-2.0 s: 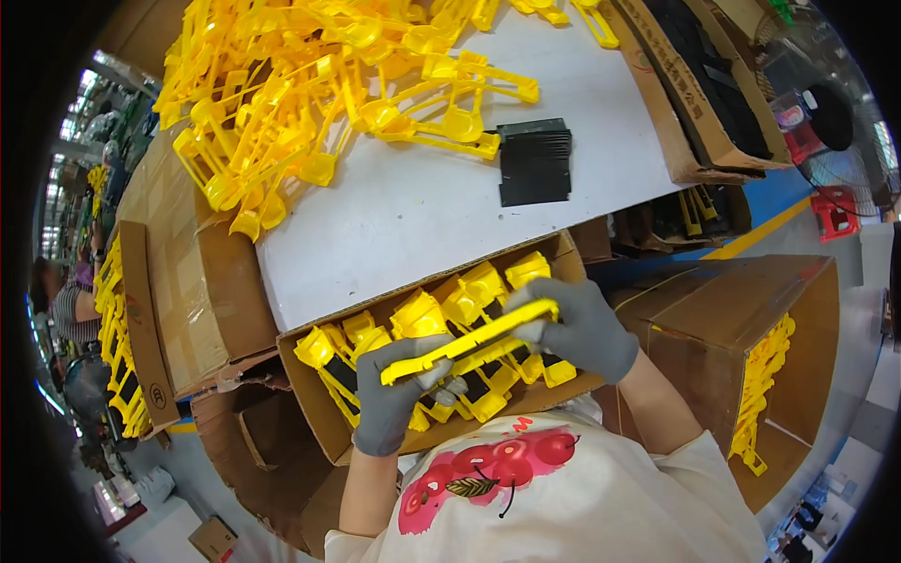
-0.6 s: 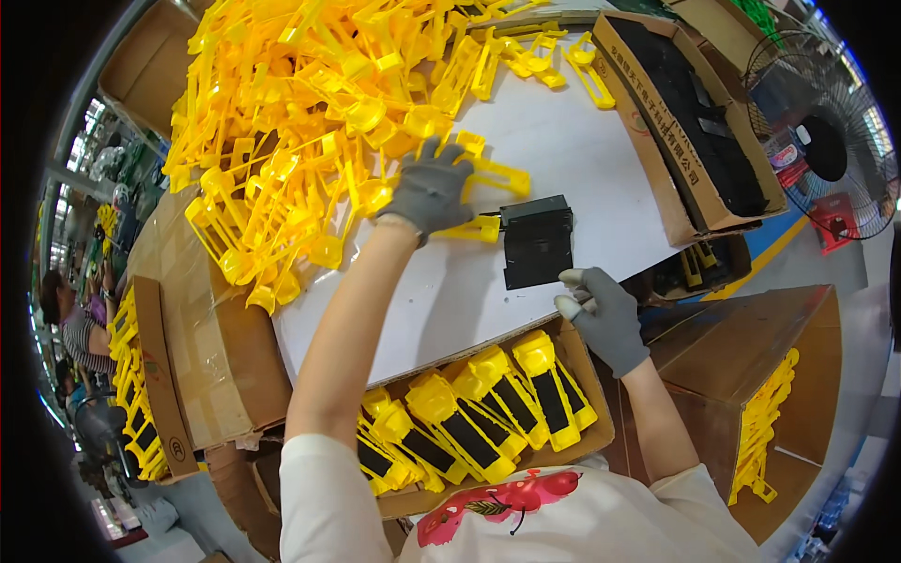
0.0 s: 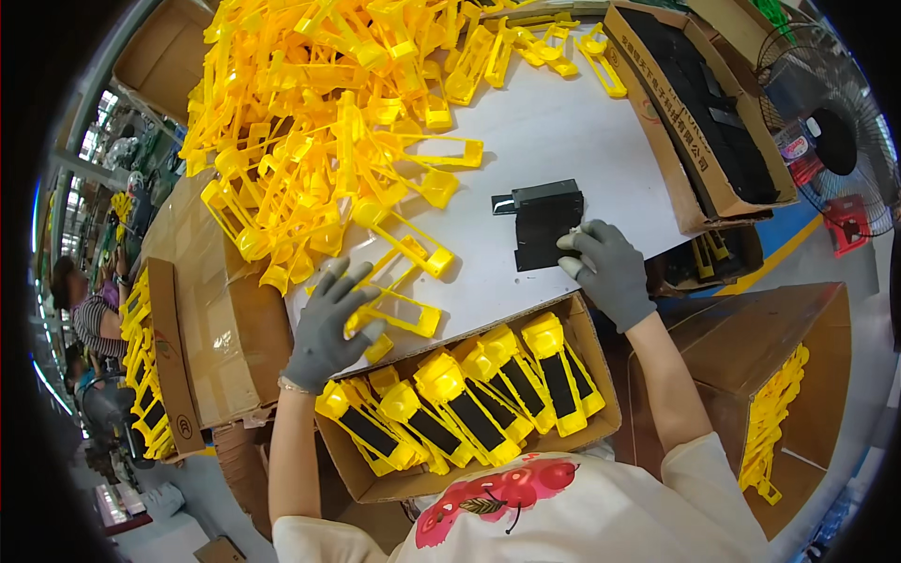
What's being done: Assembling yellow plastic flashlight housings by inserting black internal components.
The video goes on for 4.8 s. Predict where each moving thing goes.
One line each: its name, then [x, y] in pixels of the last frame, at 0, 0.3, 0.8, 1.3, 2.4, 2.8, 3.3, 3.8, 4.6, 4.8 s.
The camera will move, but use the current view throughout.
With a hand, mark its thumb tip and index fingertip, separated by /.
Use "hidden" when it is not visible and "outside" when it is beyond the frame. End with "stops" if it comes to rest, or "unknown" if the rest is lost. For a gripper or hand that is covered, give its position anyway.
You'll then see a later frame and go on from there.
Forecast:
yellow plastic housing: [391, 310] [382, 306] [416, 345] [491, 377] [470, 435] [426, 451] [447, 467] [410, 441] [426, 433] [426, 433]
yellow plastic housing: [383, 276] [383, 276] [383, 276] [383, 276] [383, 276] [383, 276] [383, 276] [383, 276] [347, 277] [353, 303]
black rectangular strip: hidden [546, 259] [567, 319] [515, 370] hidden hidden hidden [426, 430] [433, 434] [433, 434]
left hand: [368, 321]/[368, 292] [362, 298]/[333, 267] [381, 363]/[386, 334] [457, 392]/[463, 367] [460, 438]/[458, 425] [403, 445]/[398, 432] [434, 463]/[432, 450] [396, 433]/[374, 405] [311, 308]/[304, 294] [328, 342]/[317, 316]
right hand: [566, 262]/[569, 243] [545, 267]/[543, 244] [577, 308]/[579, 299] [536, 366]/[536, 348] [524, 422]/[529, 406] [490, 450]/[484, 400] [492, 451]/[489, 436] [517, 439]/[507, 399] [570, 263]/[576, 239] [563, 273]/[571, 255]

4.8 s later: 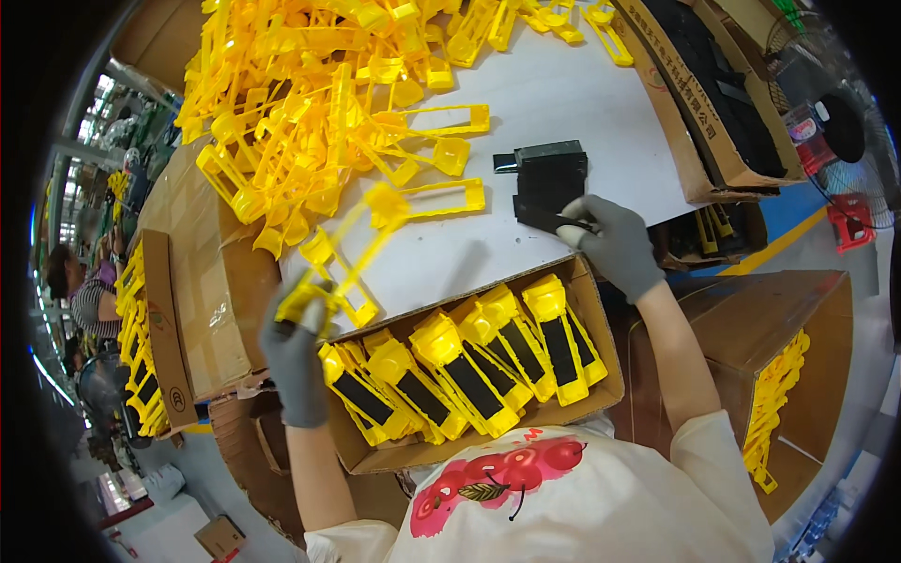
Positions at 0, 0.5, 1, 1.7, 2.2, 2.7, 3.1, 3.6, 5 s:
yellow plastic housing: [345, 256] [476, 336] [477, 350] [393, 403] [352, 388] stops
yellow plastic housing: [342, 281] [342, 281] [342, 281] [342, 281] [341, 279] [334, 274] [311, 285] [443, 323] [473, 418]
black rectangular strip: [552, 220] [504, 340] [504, 341] [407, 398] [362, 397] stops
black rectangular strip: hidden hidden hidden hidden hidden [534, 213] [538, 223] [495, 321] hidden
left hand: [320, 301]/[310, 275] [441, 363]/[448, 337] [459, 373]/[460, 350] [373, 405]/[371, 387] [320, 272]/[310, 242] [313, 260]/[297, 231] [288, 297]/[281, 290] [417, 351]/[422, 320] [457, 427]/[457, 412]
right hand: [564, 234]/[573, 217] [518, 339]/[525, 321] [519, 343]/[543, 300] [503, 415]/[510, 364] [573, 281]/[575, 258] [537, 221]/[539, 199] [540, 227]/[544, 204] [518, 318]/[518, 302] [516, 410]/[518, 395]

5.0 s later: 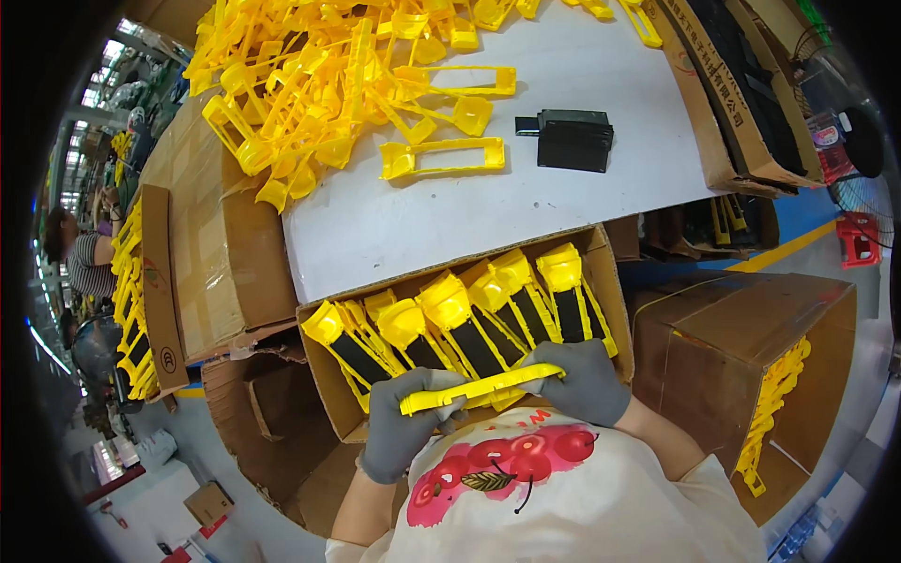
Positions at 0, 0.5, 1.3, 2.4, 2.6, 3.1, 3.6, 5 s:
yellow plastic housing: [481, 387] [339, 367] [358, 334] [358, 334] [358, 334] [358, 334] [358, 334] hidden
yellow plastic housing: [442, 158] [442, 158] [441, 158] [487, 277] [499, 286] [495, 283] [484, 357] [354, 340]
black rectangular strip: hidden [347, 369] [381, 364] hidden hidden hidden hidden hidden
black rectangular strip: hidden hidden [565, 163] [509, 290] [518, 300] [505, 294] hidden [367, 353]
left hand: [460, 398]/[461, 381] [319, 361]/[305, 337] [379, 177]/[356, 159] [441, 317]/[449, 293] [447, 326]/[453, 302] [461, 322]/[466, 301] [463, 370]/[464, 349] [297, 214]/[281, 169]
right hand: [522, 383]/[525, 367] [526, 357]/[523, 321] [575, 172]/[579, 152] [532, 295]/[531, 267] [536, 300]/[539, 280] [523, 300]/[539, 273] [534, 346]/[537, 328] [569, 273]/[577, 236]

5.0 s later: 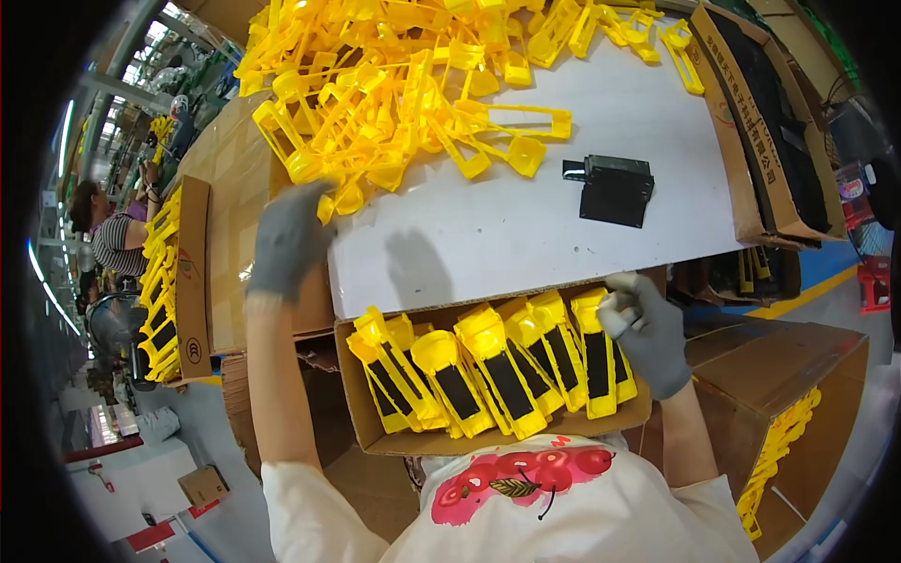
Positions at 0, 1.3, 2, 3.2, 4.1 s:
yellow plastic housing: hidden hidden [450, 172] [543, 319] [528, 387]
black rectangular strip: hidden hidden [618, 231] [573, 335] hidden
left hand: [345, 231]/[334, 185] [509, 186]/[505, 167] [411, 183]/[404, 176] [500, 347]/[507, 323] [501, 403]/[504, 382]
right hand: [602, 317]/[612, 283] [638, 238]/[644, 219] [620, 240]/[624, 213] [592, 334]/[598, 318] [563, 387]/[571, 368]

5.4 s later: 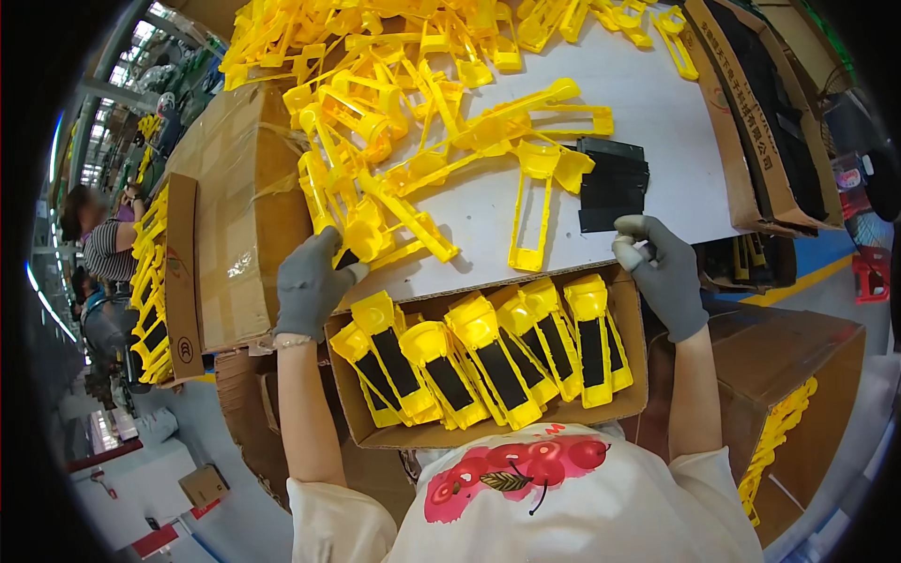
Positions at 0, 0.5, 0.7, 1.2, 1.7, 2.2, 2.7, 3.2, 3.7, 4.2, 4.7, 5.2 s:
yellow plastic housing: [394, 356] [394, 356] [394, 356] [417, 357] [418, 374] stops
yellow plastic housing: [349, 253] [301, 337] [357, 387] [378, 369] [383, 358] stops
yellow plastic housing: [394, 251] [394, 251] [394, 251] [394, 251] [394, 251] [372, 256] [321, 266] [468, 316] [518, 337] [503, 371] [380, 391] [365, 385]
black rectangular strip: hidden hidden hidden hidden hidden [605, 221] [593, 221] [548, 323] [532, 345] [455, 368] [388, 385] [367, 392]
left hand: [360, 268]/[334, 246] [305, 321]/[255, 283] [366, 373]/[331, 342] [421, 361]/[379, 327] [370, 339]/[328, 324] [348, 270]/[333, 261] [292, 264]/[280, 224] [417, 345]/[423, 313] [473, 366]/[482, 341] [481, 386]/[484, 362] [357, 409]/[357, 388] [338, 321]/[326, 288]
right hand: [622, 249]/[625, 227] [636, 262]/[635, 243] [620, 271]/[619, 252] [607, 271]/[614, 248] [609, 269]/[613, 253] [627, 226]/[631, 204] [596, 226]/[596, 207] [586, 317]/[587, 299] [553, 347]/[563, 328] [551, 366]/[564, 321] [545, 401]/[551, 345] [595, 321]/[606, 277]

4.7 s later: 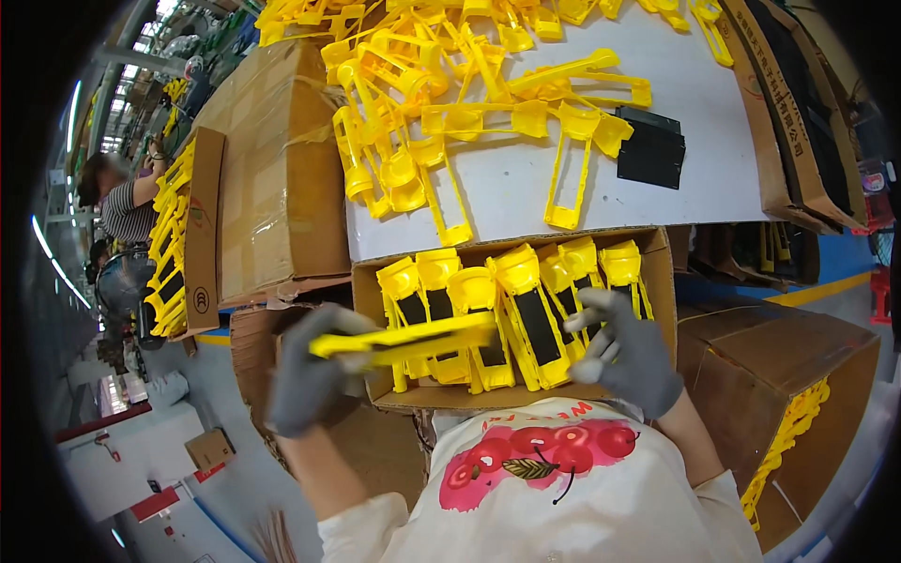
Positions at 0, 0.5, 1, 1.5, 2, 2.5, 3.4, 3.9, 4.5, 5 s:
yellow plastic housing: [484, 121] [484, 121] [440, 149] [420, 159] [548, 258] [567, 273] [621, 324] [630, 325] stops
yellow plastic housing: [572, 167] [572, 167] [572, 167] [572, 167] [572, 167] [572, 167] [572, 167] [578, 169] [529, 166] [582, 254]
black rectangular strip: [411, 339] [389, 346] [389, 346] [389, 346] [389, 346] [389, 346] [389, 346] [389, 346] [389, 346] hidden
black rectangular strip: hidden hidden [639, 174] [644, 167] [585, 280] [575, 289] [611, 337] stops
black rectangular strip: hidden hidden hidden hidden hidden hidden hidden [647, 173] [667, 170] [609, 283]
left hand: [377, 360]/[379, 338] [363, 271]/[354, 237] [419, 158]/[418, 117] [388, 156]/[376, 120] [492, 293]/[501, 261] [514, 309]/[519, 284] [595, 317]/[590, 278] [574, 165]/[586, 121] [507, 145]/[507, 121] [531, 276]/[541, 252]
right hand: [573, 365]/[583, 306] [629, 285]/[641, 242] [655, 187]/[657, 166] [646, 176]/[653, 150] [607, 282]/[603, 259] [586, 289]/[602, 268] [623, 368]/[638, 361] [664, 202]/[671, 180] [666, 197]/[680, 193] [631, 286]/[630, 278]

